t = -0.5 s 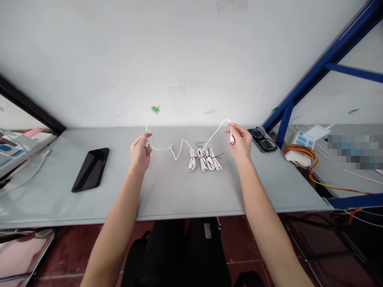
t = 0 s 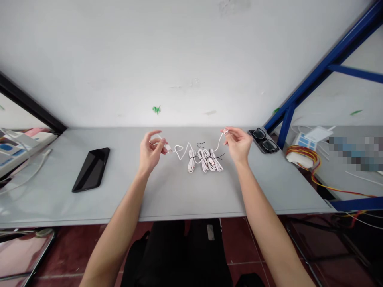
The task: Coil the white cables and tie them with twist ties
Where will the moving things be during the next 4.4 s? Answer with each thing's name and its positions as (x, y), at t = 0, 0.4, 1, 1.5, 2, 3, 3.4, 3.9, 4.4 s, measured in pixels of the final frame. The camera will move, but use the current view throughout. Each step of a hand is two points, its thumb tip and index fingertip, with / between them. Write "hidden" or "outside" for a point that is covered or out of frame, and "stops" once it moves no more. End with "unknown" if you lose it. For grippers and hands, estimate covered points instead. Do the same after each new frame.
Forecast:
left hand: (167, 139)/(163, 134) (170, 148)/(173, 136) (171, 142)/(169, 151) (170, 141)/(169, 148) (171, 141)/(169, 150) (171, 141)/(169, 150) (169, 140)/(168, 150) (160, 139)/(168, 142) (165, 138)/(165, 133)
right hand: (224, 131)/(224, 129) (221, 132)/(218, 131) (216, 134)/(213, 133) (217, 133)/(215, 134) (217, 133)/(215, 134) (219, 133)/(217, 134) (224, 131)/(222, 127) (224, 135)/(224, 124) (216, 135)/(220, 136)

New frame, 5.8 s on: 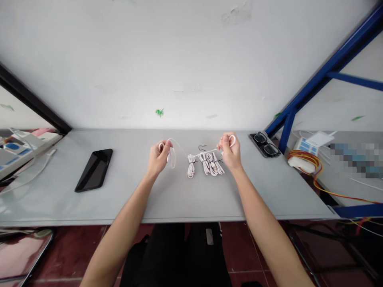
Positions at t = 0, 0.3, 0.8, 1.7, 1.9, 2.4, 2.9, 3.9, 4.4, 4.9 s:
white cable: (183, 150) (182, 145) (186, 143) (186, 162) (183, 161) (191, 154) (191, 154) (195, 155) (197, 149) (197, 151)
left hand: (171, 141)/(172, 149) (166, 139)/(168, 147) (172, 141)/(176, 146) (174, 144)/(174, 151) (170, 141)/(171, 149) (179, 149)/(178, 147) (177, 145)/(183, 146) (176, 143)/(185, 150) unknown
right hand: (226, 135)/(223, 141) (200, 156)/(202, 149) (204, 153)/(213, 159) (208, 146)/(210, 140) (201, 154)/(205, 156) (207, 145)/(210, 151) (201, 147)/(209, 151) (196, 147)/(197, 148) (190, 146)/(195, 149) unknown

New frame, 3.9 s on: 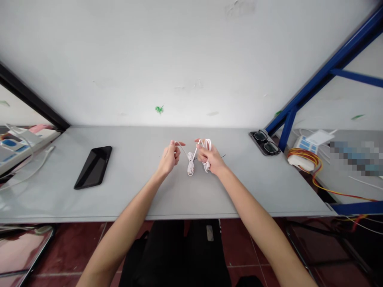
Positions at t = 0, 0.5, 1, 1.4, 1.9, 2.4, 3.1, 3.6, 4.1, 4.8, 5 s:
white cable: (195, 152) (197, 146) (197, 149) (193, 155) (190, 158) (187, 154) (187, 154) (186, 148) (184, 152) (181, 150) (180, 148)
black twist tie: (202, 144) (202, 144) (202, 144) (202, 144) (202, 144) (202, 144) (202, 139) (190, 136) (181, 147) (182, 149) (183, 152)

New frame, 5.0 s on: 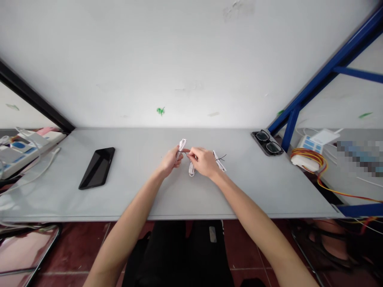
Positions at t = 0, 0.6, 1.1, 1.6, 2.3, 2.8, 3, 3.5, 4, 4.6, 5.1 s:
white cable: (181, 148) (185, 148) (187, 148) (186, 147) (188, 148) (184, 146) (185, 145) (186, 146) (185, 146) (188, 146) (184, 145)
left hand: (181, 145)/(186, 154) (180, 143)/(184, 155) (185, 145)/(182, 161) (184, 144)/(184, 160) (187, 144)/(184, 156) stops

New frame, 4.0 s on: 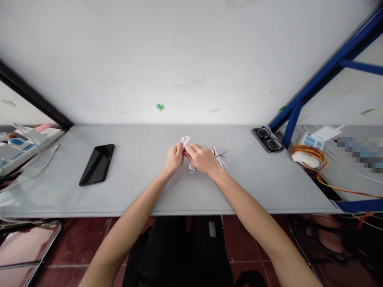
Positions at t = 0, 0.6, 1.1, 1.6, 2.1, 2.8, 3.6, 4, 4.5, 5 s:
white cable: (186, 143) (189, 143) (185, 142) (189, 143) (188, 143) (189, 145) (187, 152) (187, 160) (184, 151) (183, 154)
tied white cable bundle: (191, 167) (191, 167) (191, 167) (191, 167) (191, 167) (191, 167) (191, 167) (194, 161) (190, 155) (189, 154)
bunch of tied white cables: (218, 157) (218, 157) (218, 157) (218, 157) (218, 157) (218, 157) (218, 157) (211, 158) (201, 151) (201, 151)
left hand: (183, 140)/(182, 155) (186, 142)/(183, 155) (183, 140)/(183, 153) (186, 142)/(184, 155) (184, 142)/(184, 155) (185, 143)/(185, 156) (186, 153)/(183, 159) (189, 160)/(187, 156) (186, 153)/(183, 147) (173, 154)/(172, 145)
right hand: (188, 153)/(188, 156) (188, 151)/(192, 158) (188, 151)/(189, 152) (189, 149)/(193, 156) (190, 151)/(193, 157) (191, 153)/(193, 159) (215, 143)/(215, 144) (211, 165)/(212, 156) (202, 155)/(202, 152) (219, 150)/(215, 142)

